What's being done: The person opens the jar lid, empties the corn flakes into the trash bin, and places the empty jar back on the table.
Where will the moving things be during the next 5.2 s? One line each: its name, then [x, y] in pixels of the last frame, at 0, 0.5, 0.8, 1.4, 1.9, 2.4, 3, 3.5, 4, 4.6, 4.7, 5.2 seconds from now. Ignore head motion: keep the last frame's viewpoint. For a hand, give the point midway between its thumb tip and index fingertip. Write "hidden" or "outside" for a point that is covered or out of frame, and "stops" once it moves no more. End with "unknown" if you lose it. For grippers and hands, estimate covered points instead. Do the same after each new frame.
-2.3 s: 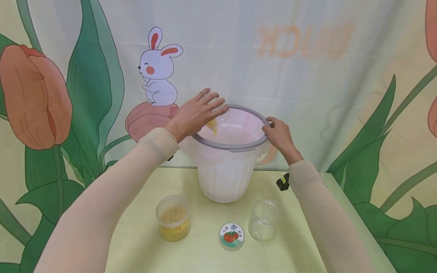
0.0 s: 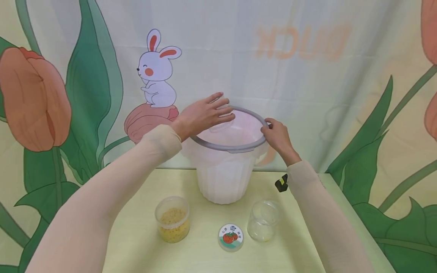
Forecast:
clear plastic jar without lid: [217, 121] [220, 120] [219, 122] [217, 111] [212, 100] [207, 95] [204, 103] [203, 115] [202, 130] [201, 147] [201, 149] [201, 159]
left hand: [215, 119] [218, 120] [216, 121] [213, 112] [208, 99] [203, 97] [199, 106] [197, 117] [197, 131] [195, 146] [196, 148] [197, 156]

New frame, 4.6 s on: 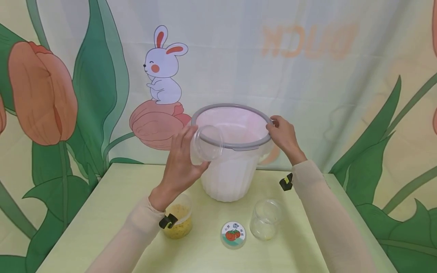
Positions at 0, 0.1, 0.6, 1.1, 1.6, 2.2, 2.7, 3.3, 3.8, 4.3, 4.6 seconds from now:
clear plastic jar without lid: [206, 145] [206, 147] [206, 156] [207, 164] [205, 167] [208, 175] [211, 186] [212, 196] [215, 207] [216, 215] [216, 218]
left hand: [200, 144] [201, 146] [202, 154] [202, 161] [202, 164] [204, 171] [206, 180] [209, 188] [212, 197] [213, 205] [213, 208]
right hand: [259, 122] [260, 122] [257, 118] [252, 122] [248, 131] [245, 145] [244, 156] [243, 174] [239, 187] [237, 198] [237, 199]

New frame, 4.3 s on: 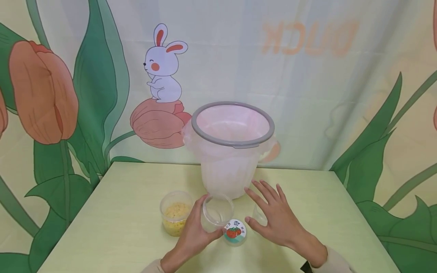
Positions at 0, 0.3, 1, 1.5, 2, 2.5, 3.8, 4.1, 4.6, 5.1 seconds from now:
right hand: [238, 196] [238, 196] [236, 200] [236, 202] [235, 207] stops

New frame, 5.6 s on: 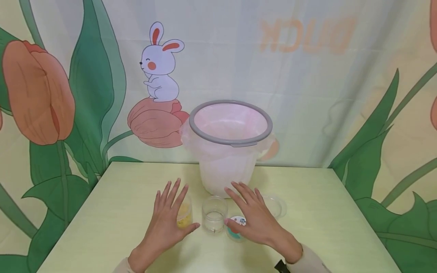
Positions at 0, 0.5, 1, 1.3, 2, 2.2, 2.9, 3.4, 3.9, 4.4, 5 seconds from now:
clear jar of corn flakes: [178, 215] [178, 215] [178, 215] [178, 215] [178, 215] [178, 215] [178, 215] [175, 216] [176, 216] [177, 210] [178, 202]
translucent screw lid: [177, 204] [177, 204] [177, 204] [177, 204] [177, 204] [177, 204] [177, 204] [175, 206] [175, 205] [177, 199] [181, 192]
left hand: [192, 198] [178, 193] [172, 197] [168, 197] [163, 201] [162, 201] [159, 202] [160, 203] [160, 203] [162, 200] [170, 195]
right hand: [220, 196] [210, 194] [198, 192] [191, 192] [174, 194] unknown

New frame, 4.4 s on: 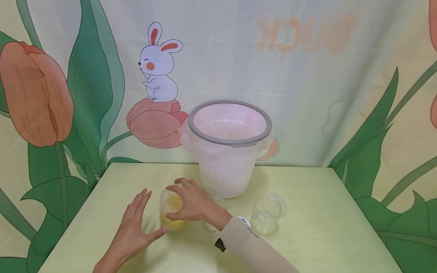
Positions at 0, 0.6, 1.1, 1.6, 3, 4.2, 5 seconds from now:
clear jar of corn flakes: [176, 211] [177, 203] [180, 199] [188, 198] [210, 197] [219, 196] [220, 196]
translucent screw lid: [176, 200] [181, 193] [185, 189] [193, 188] [216, 190] [231, 190] [233, 192]
left hand: [162, 201] [170, 196] [179, 190] [187, 190] [209, 188] [219, 189] [219, 189]
right hand: [168, 194] [175, 187] [178, 184] [184, 184] [205, 184] [218, 180] [220, 184]

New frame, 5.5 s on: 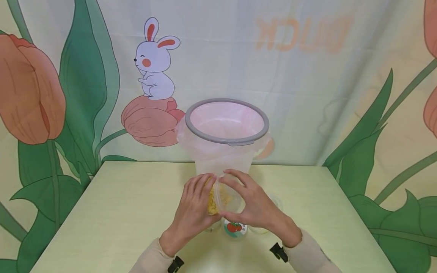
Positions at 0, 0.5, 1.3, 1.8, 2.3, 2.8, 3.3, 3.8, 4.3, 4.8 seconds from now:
right hand: [215, 189] [217, 195] [218, 175] [215, 181] [215, 191] [215, 195] [221, 171] [216, 176] [214, 185] [216, 192]

